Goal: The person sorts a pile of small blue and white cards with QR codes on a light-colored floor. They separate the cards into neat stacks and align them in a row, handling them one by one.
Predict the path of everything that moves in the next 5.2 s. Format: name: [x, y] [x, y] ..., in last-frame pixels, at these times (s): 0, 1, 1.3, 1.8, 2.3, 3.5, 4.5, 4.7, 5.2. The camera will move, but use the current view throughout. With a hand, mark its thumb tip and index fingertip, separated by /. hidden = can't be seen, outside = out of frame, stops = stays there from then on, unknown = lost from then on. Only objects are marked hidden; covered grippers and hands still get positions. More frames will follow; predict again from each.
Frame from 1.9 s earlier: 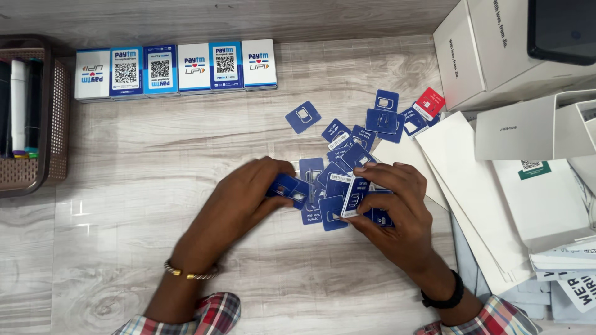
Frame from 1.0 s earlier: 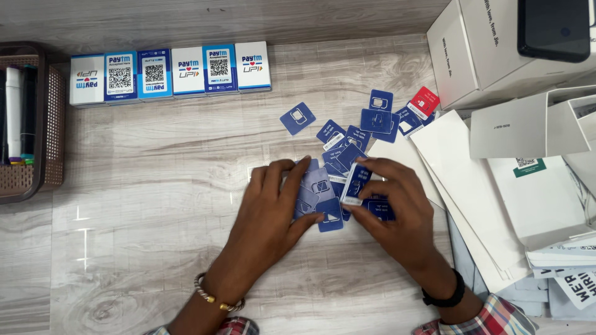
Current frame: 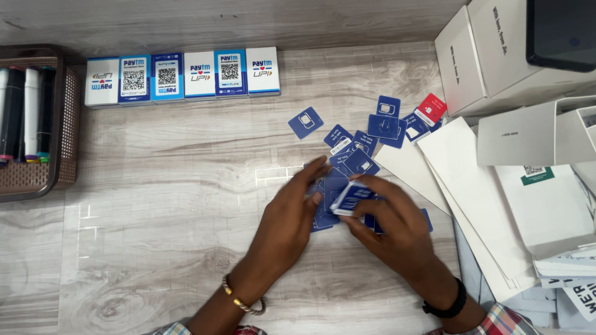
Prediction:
stack of blue SIM cards: [351, 199] [361, 189] [363, 186] [338, 206] [334, 216] [355, 202] [343, 216] [383, 187] [361, 201]
blue SIM card: [312, 170] [312, 170] [312, 170] [312, 170] [312, 170] [310, 183] hidden hidden hidden
left hand: [326, 198]/[322, 162] [335, 222]/[328, 179] [338, 221]/[338, 191] [325, 203]/[333, 175] [340, 232]/[332, 167] [316, 191]/[315, 159] [343, 223]/[335, 173] [334, 236]/[324, 179] [328, 217]/[318, 192]
right hand: [343, 217]/[359, 210] [350, 210]/[377, 163] [353, 206]/[369, 164] [337, 228]/[343, 188] [332, 247]/[342, 224] [347, 224]/[362, 209] [341, 231]/[351, 218] [364, 208]/[383, 192] [348, 219]/[364, 204]

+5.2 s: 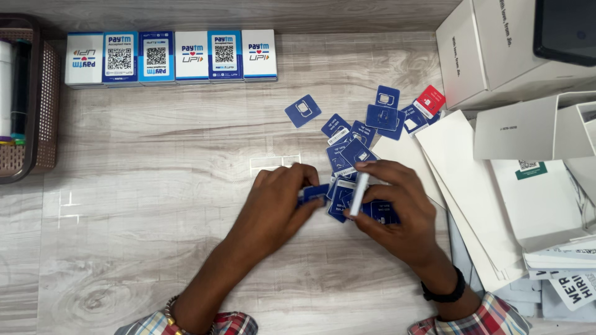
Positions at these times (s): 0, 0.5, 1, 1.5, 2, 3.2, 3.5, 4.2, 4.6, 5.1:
stack of blue SIM cards: [359, 194] [339, 192] [334, 205] [314, 182] [302, 176] [311, 180] [338, 214] [307, 182] [315, 178] [335, 210]
blue SIM card: hidden hidden hidden [346, 204] [344, 206] [349, 194] [346, 220] hidden hidden hidden
blue SIM card: hidden hidden hidden hidden hidden hidden hidden [351, 199] [367, 191] [348, 206]
left hand: [324, 209]/[314, 183] [330, 200]/[331, 161] [324, 208]/[330, 183] [318, 195]/[318, 154] [314, 195]/[308, 149] [322, 194]/[322, 157] [340, 226]/[356, 189] [291, 169]/[308, 142] [292, 165]/[321, 155] [323, 190]/[350, 178]
right hand: [344, 212]/[362, 197] [336, 212]/[349, 195] [335, 222]/[348, 211] [335, 221]/[343, 185] [353, 197]/[357, 188] [360, 197]/[359, 184] [350, 211]/[361, 197] [344, 212]/[345, 182] [372, 183]/[373, 172] [351, 200]/[357, 190]

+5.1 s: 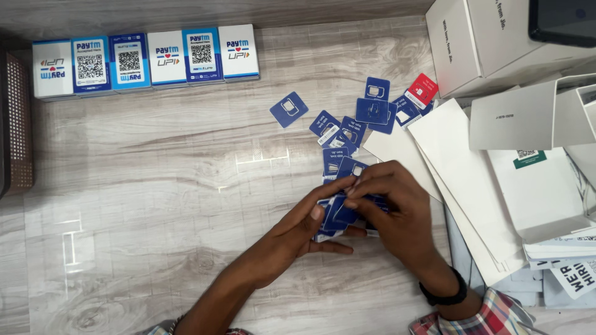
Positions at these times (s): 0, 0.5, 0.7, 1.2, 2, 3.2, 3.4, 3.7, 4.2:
stack of blue SIM cards: [331, 217] [328, 226] [327, 219] [332, 214] [312, 189] [288, 178] [304, 185] [312, 194] [327, 205]
blue SIM card: [353, 168] [353, 168] [353, 168] [353, 168] [368, 173] hidden hidden hidden hidden
blue SIM card: hidden hidden hidden hidden [346, 192] [349, 185] [358, 191] [360, 203] [343, 196]
left hand: [317, 198]/[346, 181] [329, 213]/[342, 174] [325, 212]/[331, 168] [340, 234]/[322, 155] [323, 207]/[318, 166] [298, 185]/[293, 154] [313, 199]/[309, 166] [325, 210]/[325, 175] [331, 219]/[333, 177]
right hand: [348, 203]/[353, 194] [328, 253]/[334, 223] [322, 253]/[329, 219] [322, 240]/[338, 222] [372, 184]/[363, 177] [344, 203]/[350, 168] [344, 202]/[352, 181] [357, 211]/[365, 202] [346, 204]/[357, 184]

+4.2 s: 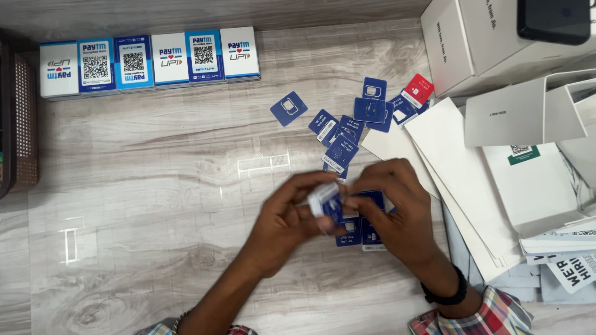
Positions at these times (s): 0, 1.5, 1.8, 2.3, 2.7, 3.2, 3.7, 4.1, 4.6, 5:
stack of blue SIM cards: [326, 203] [332, 191] [326, 181] [298, 165] [302, 166] [304, 167] [312, 174] [314, 177] [280, 156] [291, 155]
left hand: [329, 216]/[331, 175] [336, 196]/[343, 168] [337, 195]/[329, 149] [308, 166]/[303, 137] [309, 170]/[305, 140] [312, 171]/[308, 141] [325, 182]/[319, 151] [334, 190]/[325, 147] [297, 157]/[280, 127] [307, 164]/[293, 128]
right hand: [345, 202]/[355, 182] [344, 201]/[349, 199] [339, 205]/[342, 197] [330, 202]/[345, 156] [330, 205]/[337, 180] [330, 202]/[329, 181] [372, 183]/[373, 164] [337, 209]/[331, 186] [338, 191]/[343, 161] [328, 199]/[337, 169]

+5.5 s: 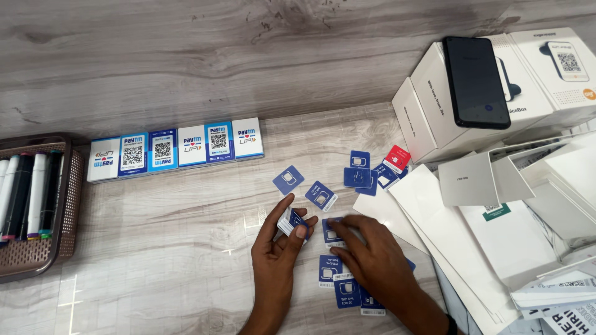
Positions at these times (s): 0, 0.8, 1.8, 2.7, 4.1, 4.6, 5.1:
stack of blue SIM cards: [292, 223] [302, 227] [297, 226] [321, 244] [335, 229] [349, 229] [357, 221]
blue SIM card: [332, 231] [339, 228] [351, 226] [329, 237] hidden hidden hidden
left hand: [304, 226]/[292, 198] [315, 235]/[304, 207] [303, 226]/[302, 203] [328, 248]/[323, 208] [323, 226]/[326, 228] [330, 220]/[323, 193] [328, 219]/[320, 197]
right hand: [333, 251]/[332, 220] [334, 244]/[333, 211] [353, 245]/[347, 214] [331, 246]/[333, 234] [331, 252]/[343, 233] [341, 247]/[354, 233] [346, 238]/[363, 225]

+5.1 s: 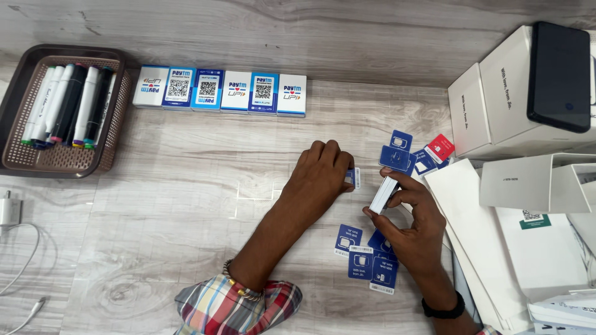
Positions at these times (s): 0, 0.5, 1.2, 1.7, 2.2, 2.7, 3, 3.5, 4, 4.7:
stack of blue SIM cards: [384, 195] [381, 193] [376, 189] [378, 200] [416, 189] [394, 194] [356, 210] [358, 220] [395, 196] [387, 197]
blue SIM card: [350, 178] [352, 177] [366, 190] hidden hidden hidden hidden hidden hidden hidden
blue SIM card: [360, 263] [360, 263] [360, 263] [360, 263] [365, 242] [358, 214] [346, 200] hidden hidden hidden
blue SIM card: [348, 240] [348, 240] [348, 240] [348, 240] [348, 240] [348, 240] [348, 240] [348, 240] [349, 224] [352, 226]
left hand: [351, 189]/[348, 166] [348, 185]/[349, 161] [369, 177]/[369, 177] [372, 195]/[368, 167] [356, 240]/[365, 223] [361, 220]/[360, 206] [344, 199]/[355, 179] [352, 216]/[353, 192] [348, 247]/[346, 222] [351, 247]/[353, 218]
right hand: [367, 210]/[390, 199] [367, 210]/[386, 198] [369, 206]/[385, 189] [370, 213]/[388, 199] [392, 200]/[419, 188] [376, 212]/[401, 197] [355, 231]/[366, 212] [352, 234]/[370, 221] [377, 211]/[401, 198] [371, 213]/[394, 198]

